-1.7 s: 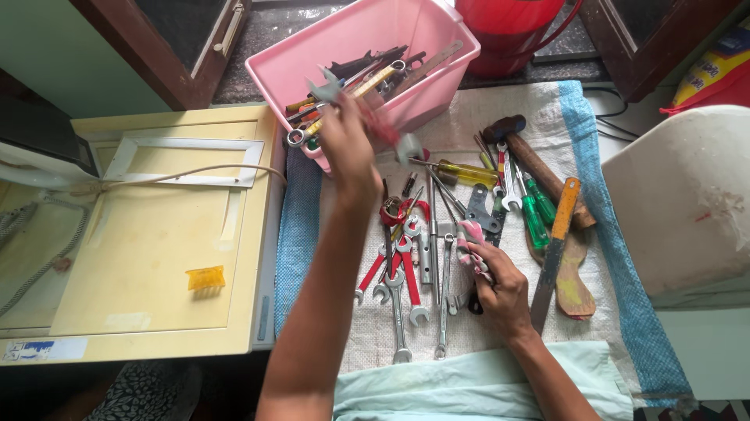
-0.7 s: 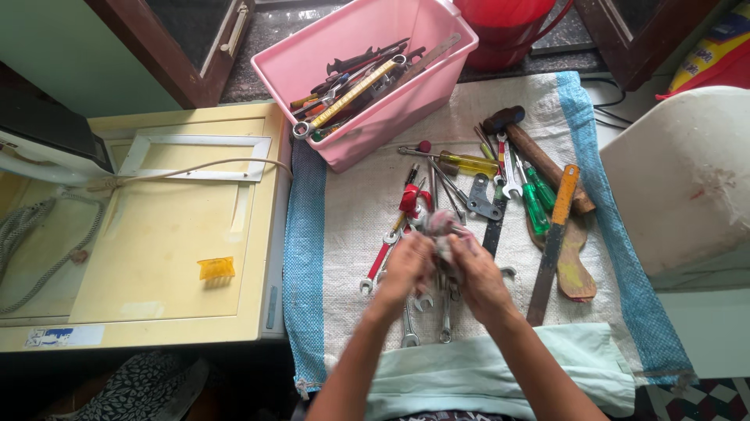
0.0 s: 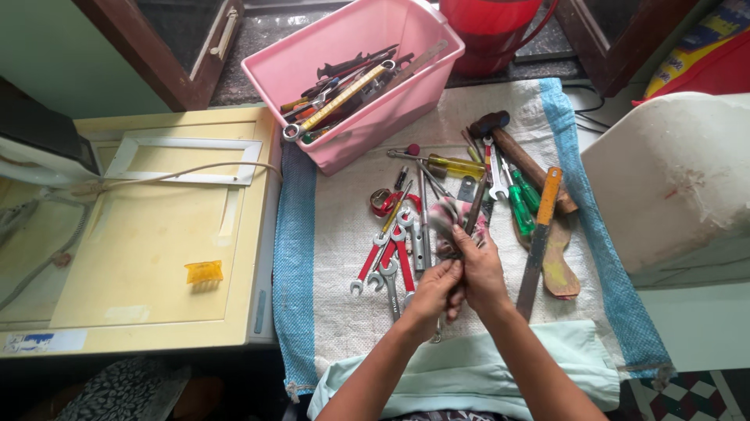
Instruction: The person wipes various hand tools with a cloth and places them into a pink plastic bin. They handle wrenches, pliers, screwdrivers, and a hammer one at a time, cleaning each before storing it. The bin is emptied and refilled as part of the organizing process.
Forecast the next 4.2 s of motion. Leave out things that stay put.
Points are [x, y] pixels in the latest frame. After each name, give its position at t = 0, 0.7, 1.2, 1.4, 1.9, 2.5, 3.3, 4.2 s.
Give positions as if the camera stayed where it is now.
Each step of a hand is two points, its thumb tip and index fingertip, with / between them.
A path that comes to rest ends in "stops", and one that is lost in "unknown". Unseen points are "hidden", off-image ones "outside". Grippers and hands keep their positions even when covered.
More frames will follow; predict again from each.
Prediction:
pink checked cloth: [451, 222] [441, 262] [404, 277] [394, 274] [477, 236] [502, 218] [489, 216] [473, 225]
long dark metal file: [475, 213] [346, 157] hidden hidden hidden hidden hidden hidden
silver open-end wrench: [393, 298] [393, 298] [393, 298] [415, 290] [470, 270] [468, 248] [424, 226] hidden
yellow ring spanner: [342, 98] [342, 98] [342, 98] [342, 98] [342, 98] [342, 98] [342, 98] [367, 71]
left hand: [459, 263]/[466, 284] [317, 141]/[331, 136] [382, 163]/[389, 160] [386, 212]/[391, 206] [464, 287]/[464, 304] [461, 272]/[469, 281] [417, 239]/[428, 234] [350, 86]/[336, 82]
right hand: [468, 222]/[455, 213] [448, 256]/[441, 257] [396, 297]/[403, 263] [395, 282]/[395, 255] [498, 203]/[479, 228] [515, 198]/[514, 188] [503, 201]/[499, 190] [485, 218]/[480, 206]

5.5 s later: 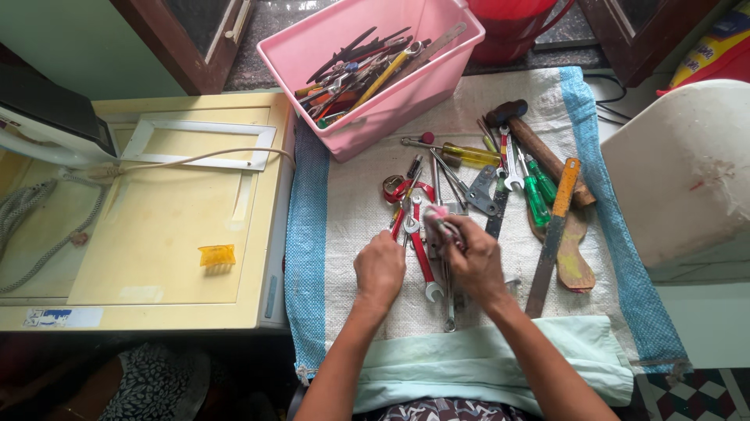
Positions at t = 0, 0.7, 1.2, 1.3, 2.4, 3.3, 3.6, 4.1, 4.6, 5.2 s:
pink checked cloth: [438, 227] [468, 196] [474, 206] [472, 204] [427, 250] [459, 237] [462, 243] [426, 240] [487, 223] [494, 223]
medium red-handled wrench: [397, 227] [441, 234] [448, 242] [453, 242] [408, 218] [327, 76] hidden hidden hidden hidden
long red-handled wrench: [422, 258] [422, 258] [422, 258] [422, 258] [422, 258] [422, 258] [435, 248] [456, 231] [461, 255] [469, 245]
left hand: [394, 242]/[390, 248] [427, 242]/[444, 250] [434, 238]/[436, 267] [451, 249]/[446, 278] [410, 231]/[432, 225] [438, 261]/[413, 256] [423, 273]/[412, 264] [437, 262]/[443, 259] [447, 271]/[448, 255] [459, 280]/[455, 255]
right hand: [449, 230]/[445, 217] [460, 201]/[455, 198] [474, 227]/[472, 207] [474, 218]/[470, 205] [428, 283]/[423, 264] [464, 256]/[462, 241] [465, 255]/[465, 241] [443, 261]/[434, 242] [491, 234]/[484, 226] [502, 244]/[494, 227]

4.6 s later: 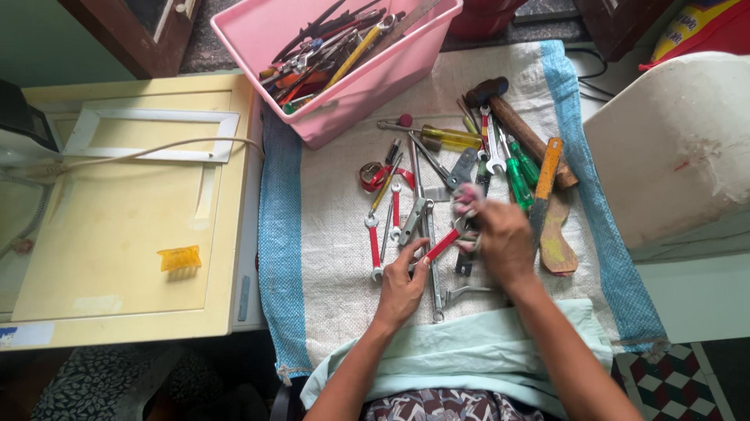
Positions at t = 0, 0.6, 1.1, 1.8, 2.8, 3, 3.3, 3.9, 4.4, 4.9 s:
pink checked cloth: [468, 208] [475, 208] [438, 235] [511, 208] [494, 206] [469, 208] [466, 201] [466, 201] [466, 205] [473, 208]
long red-handled wrench: [442, 244] [449, 233] [455, 234] [414, 214] [458, 234] stops
curved metal lever: [469, 290] [469, 290] [481, 267] [499, 236] [490, 190] [463, 232] [459, 232] [344, 36] hidden hidden
thin yellow-handled tool: [384, 187] [384, 187] [384, 187] [384, 187] [384, 187] [384, 187] [384, 187] [384, 187] [391, 171] [389, 196]
left hand: [428, 259]/[429, 242] [440, 269]/[436, 242] [428, 256]/[419, 225] [405, 246]/[397, 227] [455, 257]/[452, 241] [460, 248]/[460, 226] [458, 247]/[458, 246] [377, 87]/[353, 68] [383, 198]/[376, 198] [387, 203]/[381, 208]
right hand: [472, 219]/[465, 211] [483, 229]/[476, 213] [464, 253]/[439, 240] [520, 227]/[522, 209] [491, 223]/[490, 194] [464, 218]/[469, 187] [476, 176]/[457, 187] [484, 170]/[476, 178] [478, 176]/[476, 178] [482, 177]/[472, 175]

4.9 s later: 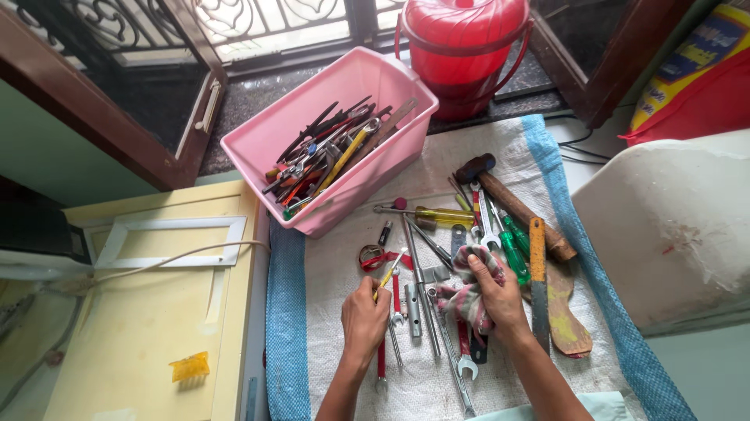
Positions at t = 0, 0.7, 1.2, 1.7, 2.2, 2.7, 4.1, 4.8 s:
pink checked cloth: [469, 287] [503, 255] [483, 253] [471, 270] [464, 266] [457, 266] [474, 261] [491, 300]
thin yellow-handled tool: [387, 277] [429, 285] [452, 294] [309, 171] stops
red tape roll: [370, 256] [370, 256] [370, 256] [370, 256] [278, 254] [274, 286] stops
yellow-handled screwdriver: [442, 216] [442, 216] [442, 216] [442, 216] [442, 216] [442, 216] [448, 224] [464, 322]
left hand: [386, 283]/[381, 288] [428, 297]/[437, 313] [449, 302]/[448, 314] [350, 198]/[343, 199] [314, 247]/[317, 214] [382, 229]/[379, 231] [450, 224]/[449, 208] [468, 329]/[458, 314]
right hand: [474, 256]/[464, 253] [536, 235]/[510, 231] [487, 252]/[491, 234] [472, 273]/[475, 254] [470, 273]/[471, 258] [462, 281]/[464, 261] [464, 275]/[467, 256] [502, 270]/[493, 270]

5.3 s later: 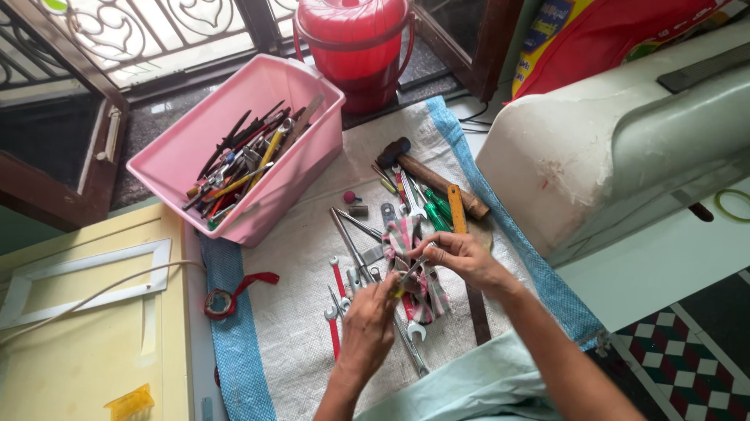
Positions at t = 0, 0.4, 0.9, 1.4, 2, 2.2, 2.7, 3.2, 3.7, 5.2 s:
pink checked cloth: [412, 269] [412, 269] [412, 269] [412, 269] [412, 269] [412, 269] [390, 264] [370, 273] [398, 258] [399, 261]
yellow-handled screwdriver: [397, 288] [373, 281] [390, 283] [415, 289] [373, 298] [382, 301] [382, 314] [382, 320] [301, 239] [201, 143]
steel screwdriver shaft: hidden hidden hidden hidden [405, 263] [397, 270] [369, 249] [340, 226] [309, 203] hidden
left hand: [392, 299]/[395, 278] [376, 282]/[389, 260] [392, 290]/[391, 267] [420, 288]/[418, 273] [383, 275]/[385, 266] [398, 281]/[395, 273] [398, 304]/[396, 286] [396, 309]/[397, 296] [316, 215]/[314, 210] [182, 122]/[182, 133]
right hand: [424, 249]/[411, 251] [440, 256]/[439, 253] [434, 257]/[445, 268] [430, 218]/[420, 232] [404, 224]/[388, 229] [398, 234]/[384, 238] [411, 273]/[401, 256] [394, 277]/[385, 255] [424, 251]/[418, 241] [418, 281]/[404, 263]

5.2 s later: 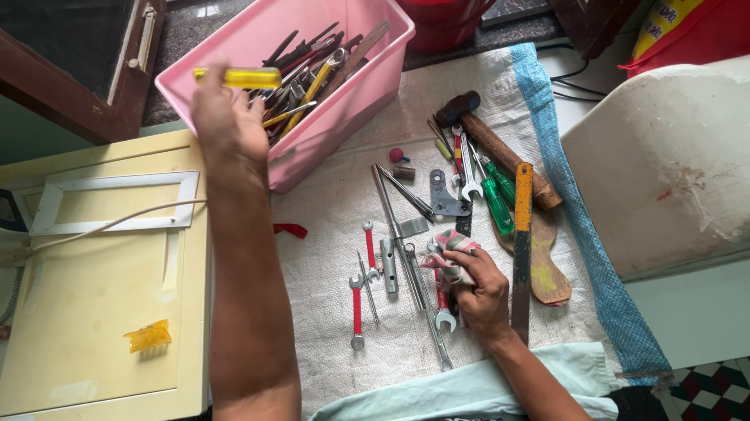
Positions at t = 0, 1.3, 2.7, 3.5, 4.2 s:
pink checked cloth: [451, 260] [425, 302] [349, 152] [456, 243] [423, 270]
yellow-handled screwdriver: [240, 77] [239, 97] stops
silver ring spanner: [428, 308] [433, 266] [355, 262] [298, 70] [298, 70]
small flat metal plate: [412, 228] [412, 228] [412, 228] [412, 228] [393, 253]
left hand: [221, 49]/[219, 61] [433, 319]/[437, 315] [353, 299]/[358, 293] [292, 159]/[293, 159] [395, 252]/[405, 243]
right hand: [460, 274]/[447, 251] [430, 300]/[432, 290] [355, 110]/[351, 107] [453, 238]/[447, 226] [421, 262]/[410, 270]

